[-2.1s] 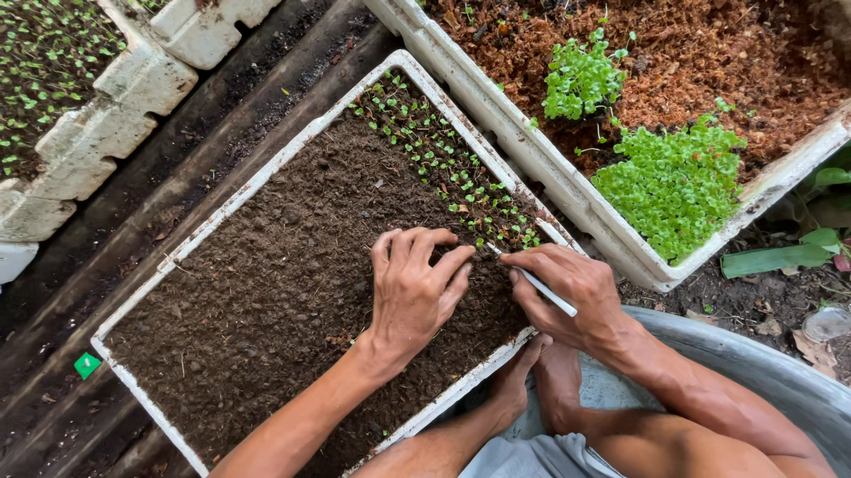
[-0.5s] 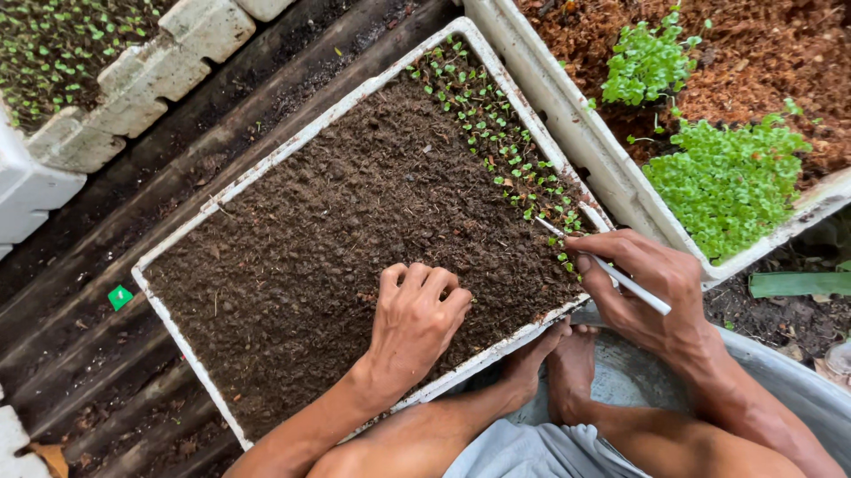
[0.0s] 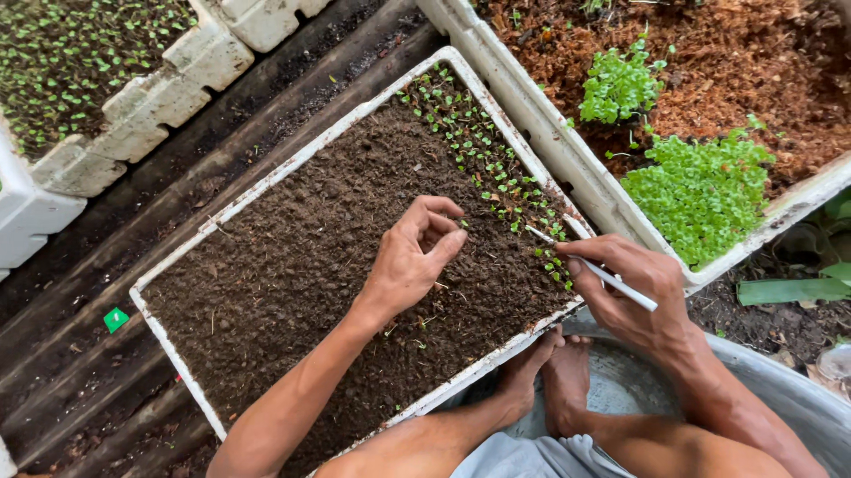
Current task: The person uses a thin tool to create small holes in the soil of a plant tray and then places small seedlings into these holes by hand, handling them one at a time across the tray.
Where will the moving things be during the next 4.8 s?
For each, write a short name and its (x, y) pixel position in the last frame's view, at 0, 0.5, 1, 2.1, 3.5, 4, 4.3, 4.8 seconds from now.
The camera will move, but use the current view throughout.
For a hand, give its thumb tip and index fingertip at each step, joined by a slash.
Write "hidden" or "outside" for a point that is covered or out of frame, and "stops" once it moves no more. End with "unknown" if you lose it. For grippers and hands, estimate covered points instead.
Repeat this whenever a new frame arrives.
thin white pen-like tool: (593, 268) (582, 251) (543, 233) (587, 287) (568, 283) (576, 304) (584, 318) (626, 317)
small green seedling: (461, 223) (467, 236) (492, 251) hidden hidden hidden hidden hidden
left hand: (458, 236)/(458, 218) (459, 235)/(472, 226) (483, 250)/(492, 249) (511, 247)/(539, 195) (510, 266)/(521, 253) (380, 290)/(381, 283) (380, 317)/(374, 308) (439, 313)/(431, 309)
right hand: (565, 259)/(554, 249) (557, 249)/(551, 239) (528, 237)/(528, 232) (566, 282)/(559, 269) (548, 276)/(538, 267) (553, 297)/(539, 287) (561, 308)/(546, 300) (594, 303)/(587, 290)

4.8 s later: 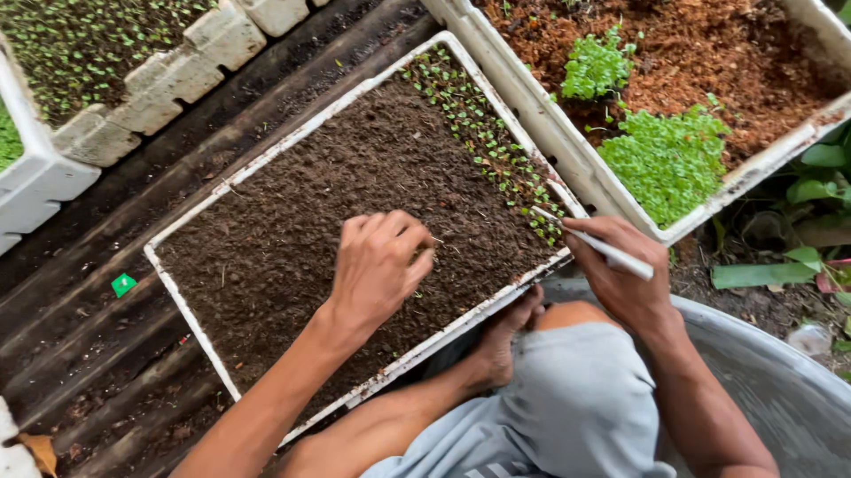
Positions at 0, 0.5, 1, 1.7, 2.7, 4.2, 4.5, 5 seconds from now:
thin white pen-like tool: (594, 243) (550, 211) (526, 213) (568, 251) (551, 239) (587, 230) (564, 227) (536, 224)
small green seedling: hidden hidden hidden (421, 274) (421, 274) (428, 268) (444, 252) (456, 243)
left hand: (434, 250)/(427, 248) (485, 226)/(484, 222) (483, 234)/(481, 229) (509, 223)/(508, 218) (515, 245)/(521, 227) (443, 260)/(443, 259) (443, 256)/(444, 247) (452, 243)/(455, 234)
right hand: (568, 234)/(561, 221) (528, 212)/(528, 206) (512, 218)/(514, 212) (550, 246)/(542, 239) (531, 232)/(527, 226) (566, 228)/(558, 218) (541, 225)/(538, 221) (522, 224)/(519, 219)

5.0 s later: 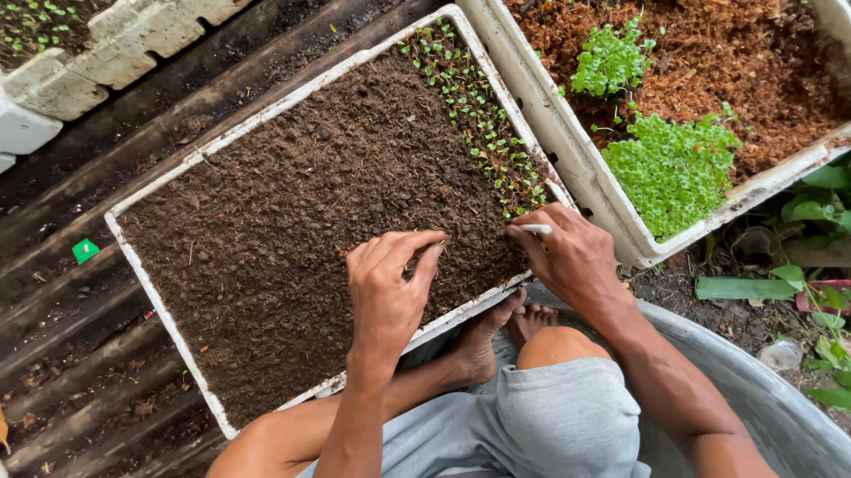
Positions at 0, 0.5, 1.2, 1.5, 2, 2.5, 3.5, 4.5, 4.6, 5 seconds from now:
thin white pen-like tool: (532, 228) (589, 248) (563, 266) (562, 268) (554, 264) (575, 262) (537, 239) (571, 274) stops
small green seedling: (444, 243) (515, 227) hidden hidden hidden hidden hidden hidden hidden hidden
left hand: (440, 244)/(444, 234) (513, 234)/(514, 216) (512, 227)/(515, 214) (509, 229)/(510, 213) (451, 242)/(452, 230) (453, 240)/(454, 232) (491, 252)/(488, 249) (511, 245)/(511, 240) (512, 245)/(511, 239) (512, 254)/(511, 250)
right hand: (516, 227)/(514, 221) (558, 241)/(553, 231) (548, 260)/(540, 249) (546, 260)/(536, 251) (539, 256)/(531, 249) (555, 257)/(544, 243) (525, 237)/(522, 230) (555, 269)/(546, 260) (554, 268)/(545, 259) (546, 264)/(537, 257)

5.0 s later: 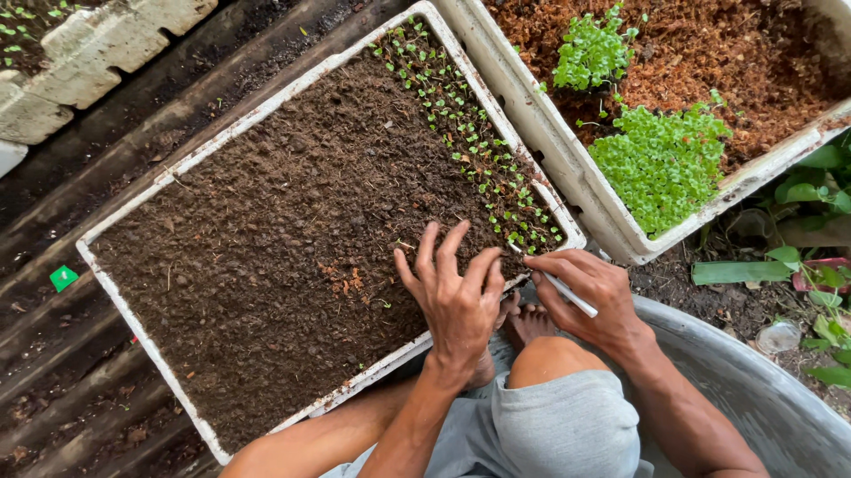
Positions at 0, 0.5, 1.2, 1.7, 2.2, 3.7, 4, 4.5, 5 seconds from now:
thin white pen-like tool: (555, 281) (546, 283) (578, 270) (533, 254) (522, 258) (560, 292) (571, 299) (551, 296) (562, 294)
left hand: (497, 263)/(496, 259) (505, 268)/(508, 256) (403, 254)/(404, 249) (447, 263)/(446, 255) (487, 264)/(486, 258) (516, 279)/(519, 269) (504, 287)/(510, 268) (384, 317)/(373, 308) (369, 314)/(363, 309)
right hand: (533, 274)/(523, 267) (532, 278)/(521, 273) (553, 264)/(549, 257) (520, 254)/(519, 250) (516, 259)/(515, 253) (542, 286)/(534, 280) (553, 296)/(537, 281) (534, 296)/(518, 285) (544, 291)/(530, 281)

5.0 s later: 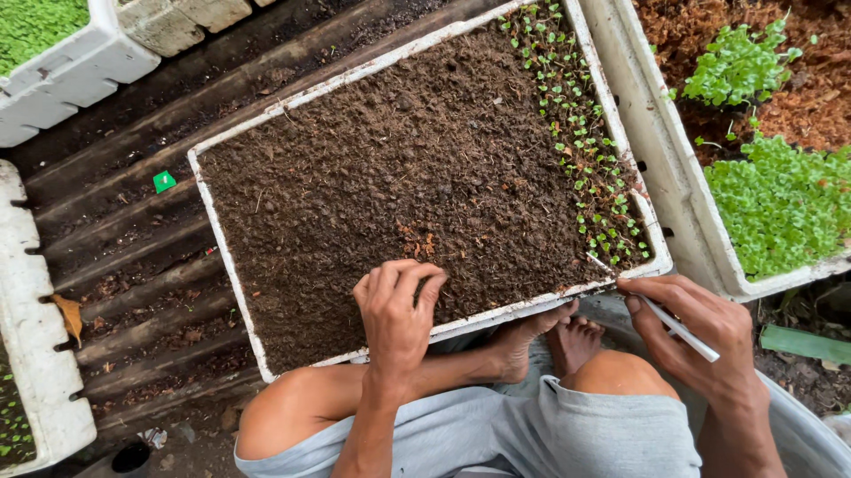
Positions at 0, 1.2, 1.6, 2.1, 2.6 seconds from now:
thin white pen-like tool: (654, 307) (702, 316) (690, 324) (678, 322) (677, 317)
left hand: (444, 278)/(438, 272) (610, 276)/(629, 239) (602, 273)/(639, 225) (593, 269)/(641, 216) (595, 277)/(603, 254)
right hand: (634, 300)/(621, 286) (673, 299)/(671, 288) (665, 308)/(662, 299) (656, 307)/(653, 300) (657, 303)/(649, 298)

